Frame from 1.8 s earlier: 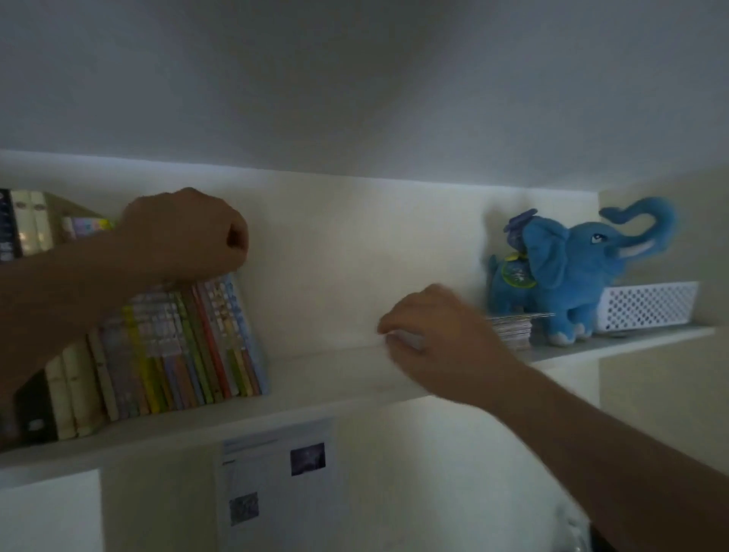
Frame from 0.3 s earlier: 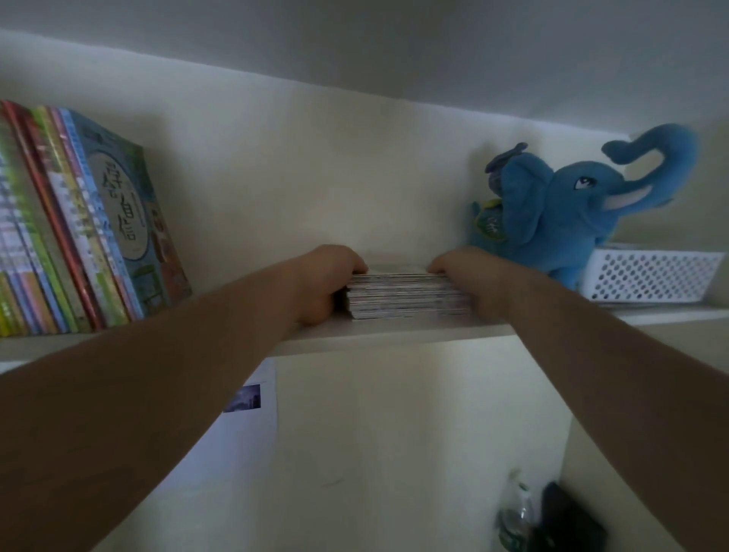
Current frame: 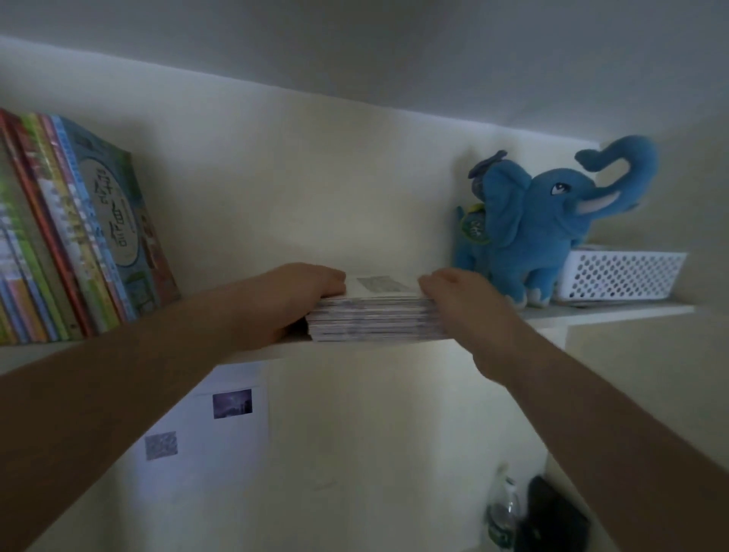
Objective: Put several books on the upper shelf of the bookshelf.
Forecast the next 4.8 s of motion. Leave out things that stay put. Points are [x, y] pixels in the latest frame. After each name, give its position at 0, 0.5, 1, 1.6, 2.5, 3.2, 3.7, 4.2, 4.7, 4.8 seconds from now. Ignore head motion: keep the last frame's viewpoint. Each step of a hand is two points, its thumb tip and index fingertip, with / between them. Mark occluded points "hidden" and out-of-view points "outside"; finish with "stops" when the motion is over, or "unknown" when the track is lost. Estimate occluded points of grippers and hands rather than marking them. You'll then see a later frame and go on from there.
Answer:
stack of small picture booklets: [378, 312] [376, 361] [361, 200] [308, 245] [347, 248] [299, 254] [152, 244] [91, 244] [71, 327] [62, 324]
left hand: [346, 287]/[354, 283] [346, 348]/[355, 271] [357, 273]/[396, 204] [296, 253]/[279, 214] [273, 250]/[288, 244] [291, 262]/[274, 227] [205, 274]/[181, 213] [120, 117]/[103, 127] [192, 219]/[172, 218] [182, 227]/[161, 226]
right hand: [421, 280]/[427, 301] [424, 368]/[410, 367] [401, 196]/[384, 205] [324, 262]/[380, 217] [402, 254]/[413, 239] [304, 251]/[322, 238] [168, 301]/[133, 229] [56, 309]/[124, 213] [97, 311]/[123, 275] [105, 307]/[119, 278]

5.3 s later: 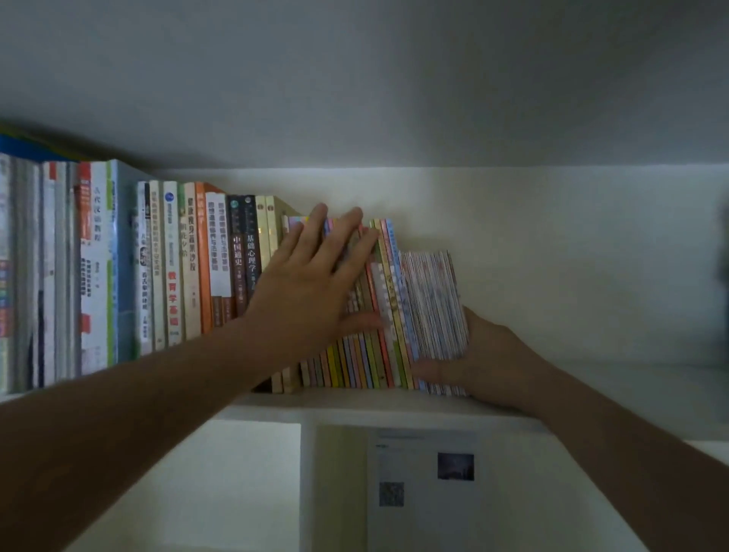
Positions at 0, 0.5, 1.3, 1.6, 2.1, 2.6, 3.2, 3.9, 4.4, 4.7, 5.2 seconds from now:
stack of small picture booklets: [435, 319] [440, 323] [442, 318] [448, 313] [445, 311] [548, 316] [428, 302] [429, 319] [432, 320] [433, 321] [429, 316]
thin book with red and white spine: [379, 313] [378, 307] [379, 310] [389, 317] [392, 318] [494, 264] [404, 297] [394, 301] stops
left hand: [388, 313]/[374, 228] [367, 246]/[369, 215] [383, 221]/[374, 226] [390, 251]/[365, 226] [393, 239]/[393, 212] [453, 138]/[460, 152] [390, 265]/[389, 217] [374, 275]/[353, 246] [370, 307]/[363, 234] [337, 323]/[350, 262] [306, 337]/[316, 278]
right hand: [411, 369]/[423, 294] [408, 368]/[423, 300] [416, 364]/[440, 272] [417, 353]/[476, 257] [414, 362]/[467, 262] [557, 358]/[582, 307] [406, 338]/[428, 291] [387, 367]/[412, 288] [396, 366]/[406, 296] [403, 370]/[407, 303] [389, 374]/[408, 307]

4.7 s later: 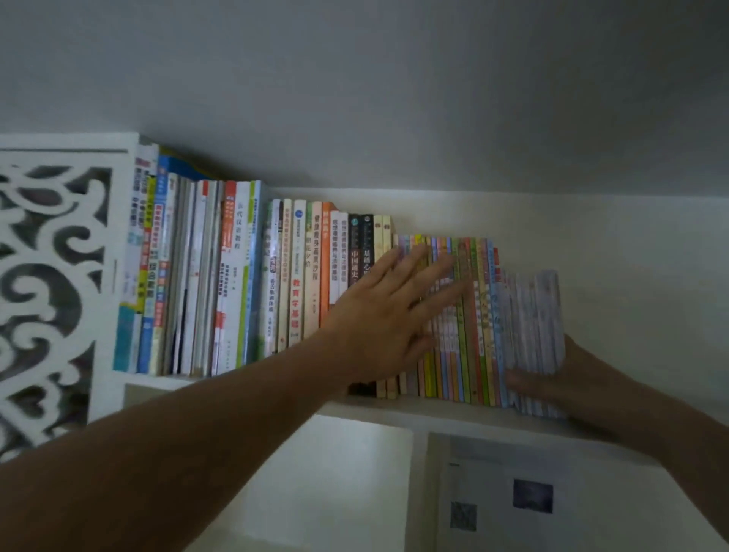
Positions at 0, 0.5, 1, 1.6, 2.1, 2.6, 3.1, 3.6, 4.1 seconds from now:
stack of small picture booklets: [534, 339] [533, 334] [514, 335] [514, 335] [514, 335] [514, 335] [529, 327] stops
left hand: [442, 334]/[456, 277] [409, 346]/[418, 291] [313, 281]/[306, 221] [254, 276]/[253, 224] [173, 278]/[181, 224] [316, 319]/[353, 265] [492, 348]/[487, 277] [502, 366]/[494, 298] [488, 459]/[483, 365]
right hand: [504, 385]/[503, 320] [502, 386]/[501, 325] [469, 337]/[507, 271] [262, 285]/[275, 229] [309, 301]/[334, 239] [546, 299]/[629, 277] [483, 333]/[505, 298] [484, 346]/[542, 332] [482, 371]/[547, 351]

